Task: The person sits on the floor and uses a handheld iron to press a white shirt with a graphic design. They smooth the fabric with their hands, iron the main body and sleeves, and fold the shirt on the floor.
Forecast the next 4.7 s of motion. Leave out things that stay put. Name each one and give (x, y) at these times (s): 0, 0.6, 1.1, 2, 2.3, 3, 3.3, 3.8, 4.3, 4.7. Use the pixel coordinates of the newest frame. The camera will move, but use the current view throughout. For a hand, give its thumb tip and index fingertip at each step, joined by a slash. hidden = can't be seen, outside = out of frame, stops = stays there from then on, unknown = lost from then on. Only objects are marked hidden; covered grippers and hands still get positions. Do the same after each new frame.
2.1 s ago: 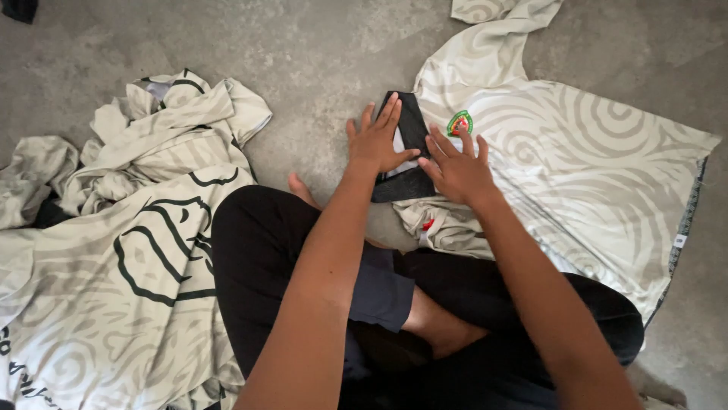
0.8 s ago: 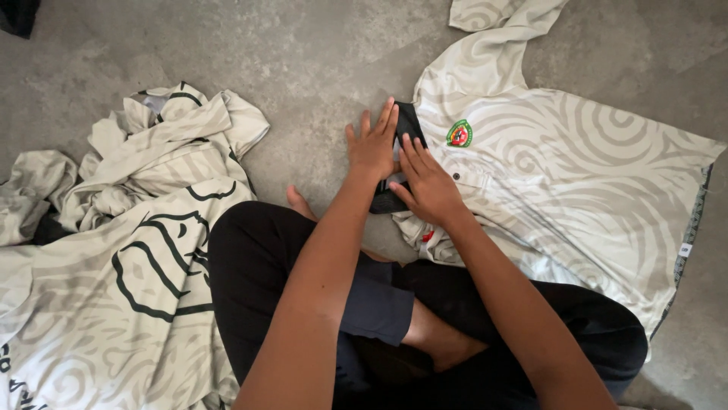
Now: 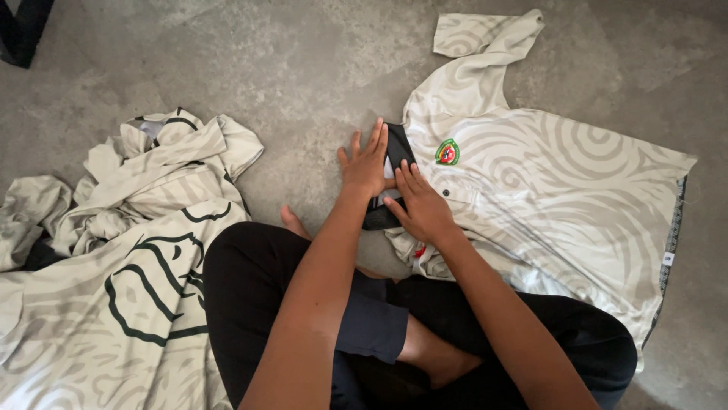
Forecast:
left hand: (395, 179)/(384, 126) (409, 187)/(386, 126) (408, 188)/(386, 127) (394, 182)/(383, 128) (392, 187)/(385, 129) (397, 185)/(388, 131) (393, 186)/(387, 130) (393, 186)/(387, 129) (395, 177)/(383, 120) (410, 180)/(384, 118)
right hand: (384, 203)/(396, 171) (405, 205)/(414, 184) (413, 211)/(419, 188) (384, 174)/(399, 147) (380, 165)/(398, 141) (384, 164)/(397, 140) (385, 167)/(395, 139) (386, 171)/(395, 138) (389, 164)/(396, 132) (405, 206)/(414, 169)

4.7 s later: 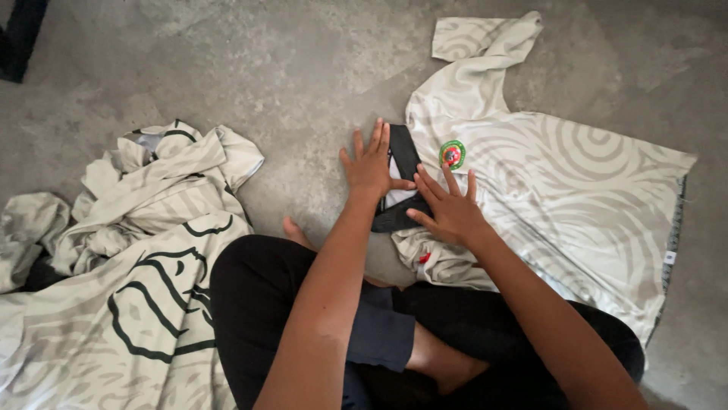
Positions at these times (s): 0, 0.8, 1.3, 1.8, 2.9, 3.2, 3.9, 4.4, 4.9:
white swirl-patterned polo shirt with black collar: (531, 197) (537, 206) (540, 215) stops
left hand: (412, 187)/(384, 126) (419, 172)/(410, 166) (411, 200)/(407, 191) (407, 191)/(404, 194) (393, 197)/(383, 194) (391, 191)/(382, 190) (385, 211)/(369, 198) (374, 203)/(361, 198) (356, 193)/(355, 197)
right hand: (408, 214)/(416, 176) (424, 206)/(430, 166) (426, 233)/(423, 215) (426, 233)/(421, 200) (413, 238)/(408, 203) (406, 249)/(398, 213) (400, 239)/(403, 200) (399, 232)/(402, 197) (418, 213)/(421, 184)

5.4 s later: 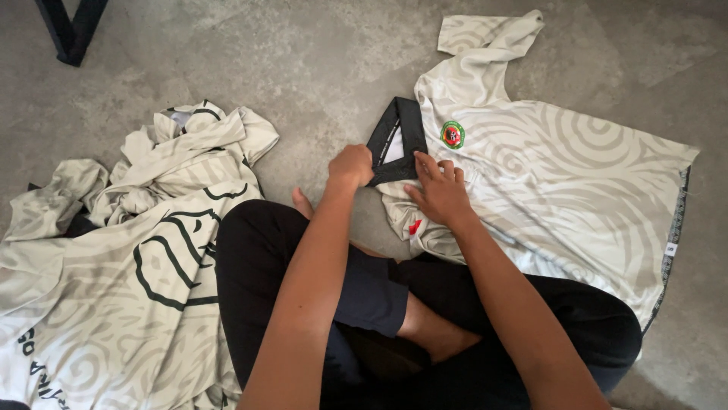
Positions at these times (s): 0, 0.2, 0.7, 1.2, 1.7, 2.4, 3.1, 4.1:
left hand: (371, 172)/(365, 169) (366, 172)/(362, 168) (400, 168)/(391, 162) (405, 158)/(401, 157) (404, 155)/(400, 159) (392, 174)/(389, 168) (403, 174)/(401, 161) (401, 153)/(392, 162)
right hand: (409, 190)/(418, 162) (411, 189)/(418, 162) (417, 191)/(417, 159) (419, 187)/(413, 152) (419, 199)/(410, 161) (428, 190)/(426, 156) (441, 181)/(439, 152) (439, 183)/(438, 152)

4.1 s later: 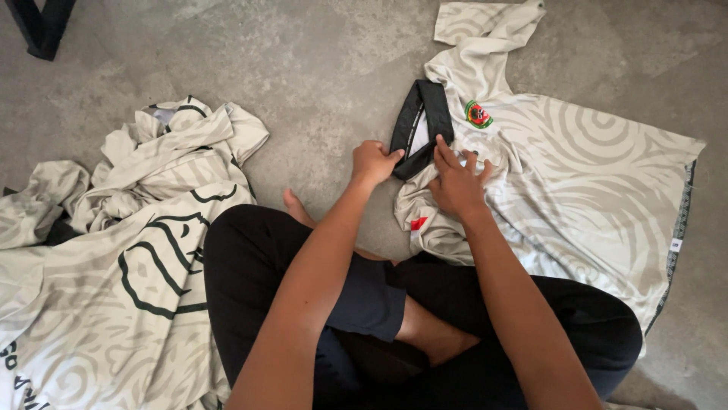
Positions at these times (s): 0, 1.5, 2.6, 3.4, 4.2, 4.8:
white swirl-patterned polo shirt with black collar: (547, 178) (544, 173) (540, 194) (546, 182) stops
left hand: (398, 151)/(388, 160) (409, 155)/(414, 147) (394, 206)/(408, 184) (415, 182)/(425, 163) (382, 200)/(396, 174) (402, 176)/(400, 166)
right hand: (439, 182)/(437, 150) (424, 183)/(422, 166) (420, 198)/(420, 178) (437, 167)/(438, 144) (420, 157)/(440, 139) (413, 168)/(439, 144)

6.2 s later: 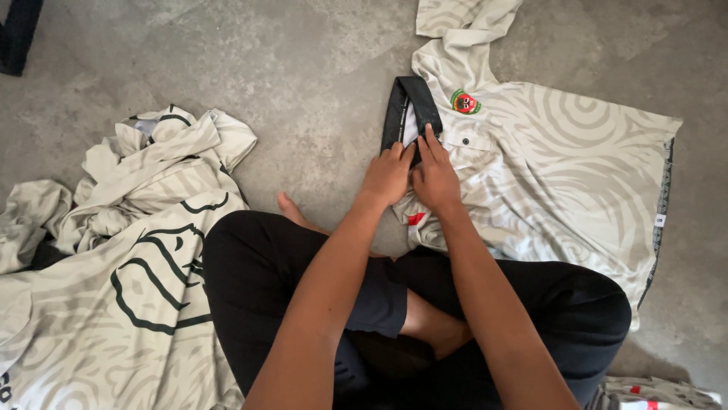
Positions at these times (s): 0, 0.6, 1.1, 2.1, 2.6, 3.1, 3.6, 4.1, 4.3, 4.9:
left hand: (403, 171)/(413, 146) (414, 165)/(421, 138) (409, 161)/(422, 131) (403, 159)/(407, 143) (387, 175)/(390, 171) (379, 180)/(376, 183) (390, 170)/(383, 173) (390, 175)/(386, 177) (393, 172)/(388, 182) (398, 173)/(389, 183)
right hand: (418, 172)/(421, 139) (420, 160)/(423, 134) (424, 156)/(426, 132) (423, 155)/(425, 134) (404, 162)/(426, 140) stops

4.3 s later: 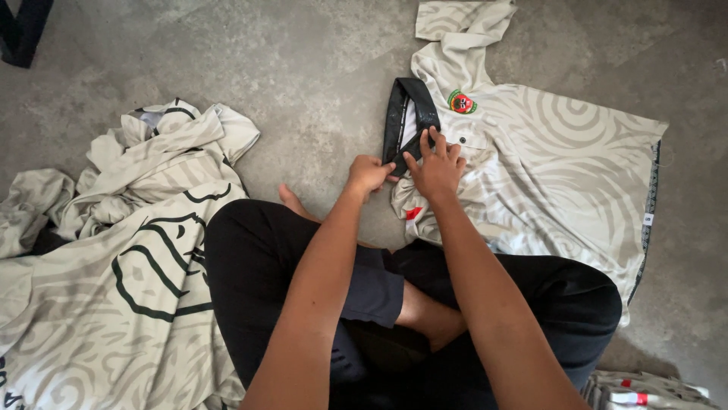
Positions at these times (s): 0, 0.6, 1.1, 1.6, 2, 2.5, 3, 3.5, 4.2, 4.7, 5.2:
left hand: (393, 166)/(388, 176) (398, 167)/(389, 176) (398, 171)/(387, 160) (398, 169)/(401, 147) (402, 171)/(407, 151) (399, 169)/(406, 150) (405, 171)/(409, 141) (406, 165)/(418, 130) (398, 160)/(410, 139) (385, 170)/(386, 167) (375, 192)/(379, 178)
right hand: (406, 154)/(425, 134) (407, 155)/(425, 135) (407, 156)/(425, 134) (398, 166)/(426, 132) (403, 162)/(412, 133) (402, 158)/(414, 133) (419, 151)/(422, 130) (420, 144)/(425, 125) (420, 147)/(424, 126) (418, 150)/(421, 130) (399, 159)/(422, 128)

